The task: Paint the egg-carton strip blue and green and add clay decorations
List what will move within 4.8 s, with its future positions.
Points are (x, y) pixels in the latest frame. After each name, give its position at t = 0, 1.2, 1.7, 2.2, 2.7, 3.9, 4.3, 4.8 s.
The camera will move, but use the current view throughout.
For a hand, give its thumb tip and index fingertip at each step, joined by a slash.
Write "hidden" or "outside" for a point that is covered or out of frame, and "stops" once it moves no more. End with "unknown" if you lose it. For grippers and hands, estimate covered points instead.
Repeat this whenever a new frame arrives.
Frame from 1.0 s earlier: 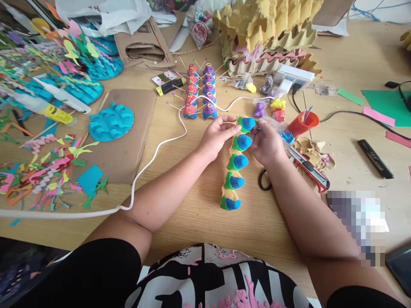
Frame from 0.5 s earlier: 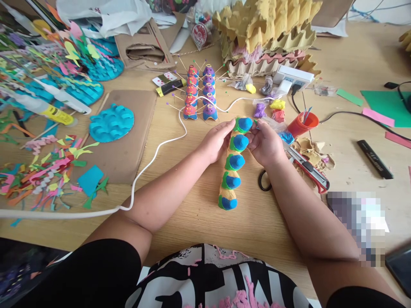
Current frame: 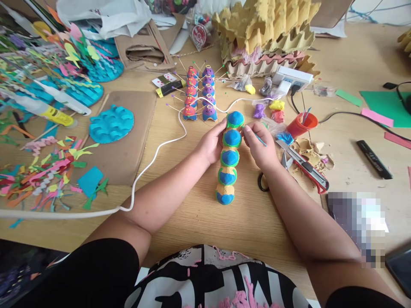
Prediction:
thin blue stick tool: (258, 139) (259, 136) (261, 136) (260, 136) (266, 130) (259, 128) stops
left hand: (227, 116)/(236, 121) (230, 113)/(239, 126) (229, 112)/(241, 128) (230, 113)/(240, 125) (229, 113)/(235, 125) (230, 117)/(233, 128) stops
right hand: (245, 124)/(244, 136) (243, 130)/(244, 131) (243, 129)/(246, 132) (241, 128)/(243, 131) (256, 117)/(258, 123) (245, 127)/(250, 129) (243, 129)/(247, 130) (240, 128)/(248, 130)

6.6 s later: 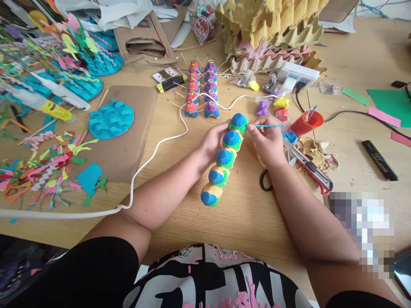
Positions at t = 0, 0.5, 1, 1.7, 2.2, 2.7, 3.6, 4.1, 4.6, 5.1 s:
blue and green egg-carton strip: (225, 158) (224, 158) (224, 159) (224, 158) (224, 159) (225, 159) (231, 158) (232, 159) (236, 158) (237, 157)
left hand: (234, 118)/(236, 128) (233, 119)/(237, 127) (234, 118)/(236, 128) (233, 116)/(238, 128) (233, 118)/(239, 128) (233, 119)/(239, 126) (231, 116)/(232, 119) (225, 109)/(236, 124) (235, 104)/(243, 121) (223, 145)/(229, 138)
right hand: (247, 125)/(254, 127) (247, 125)/(253, 128) (249, 125)/(255, 127) (247, 126)/(254, 128) (247, 126)/(254, 128) (245, 128)/(251, 129) (259, 120)/(261, 124) (258, 116)/(261, 123) (258, 114)/(261, 123) (260, 113)/(263, 122)

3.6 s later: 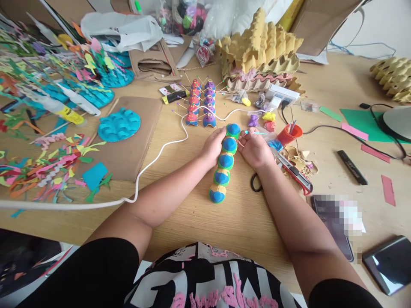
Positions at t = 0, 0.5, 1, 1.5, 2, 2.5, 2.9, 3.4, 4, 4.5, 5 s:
blue and green egg-carton strip: (225, 162) (226, 162) (230, 162) (231, 162) (232, 165) (231, 168) (231, 168) (231, 168) (229, 167) (229, 166) (227, 164)
left hand: (226, 126)/(227, 128) (221, 119)/(230, 132) (229, 116)/(236, 130) (219, 150)/(224, 144) (235, 135)/(234, 140) (239, 139)/(236, 141) (239, 141)/(234, 143) (234, 133)/(232, 141) (235, 135)/(231, 140) (235, 136)/(231, 137) (227, 128)/(230, 132)

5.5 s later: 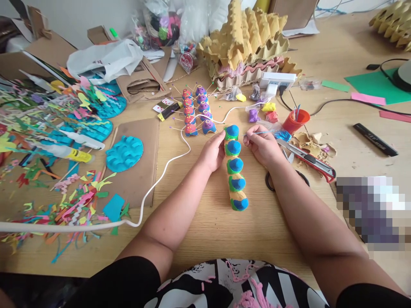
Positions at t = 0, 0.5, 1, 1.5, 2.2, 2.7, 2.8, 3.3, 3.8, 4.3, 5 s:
thin blue stick tool: (257, 133) (252, 135) stops
left hand: (226, 128)/(230, 134) (225, 127)/(230, 133) (230, 128)/(236, 131) (230, 129)/(235, 131) (229, 129)/(236, 129) (230, 130)/(235, 133) (230, 130)/(235, 133) (230, 130)/(236, 133) (231, 129)/(236, 133) (230, 129)/(234, 134) (233, 132)/(233, 137)
right hand: (247, 132)/(251, 134) (242, 134)/(245, 137) (236, 137)/(239, 139) (236, 138)/(244, 140) (236, 137)/(245, 140) stops

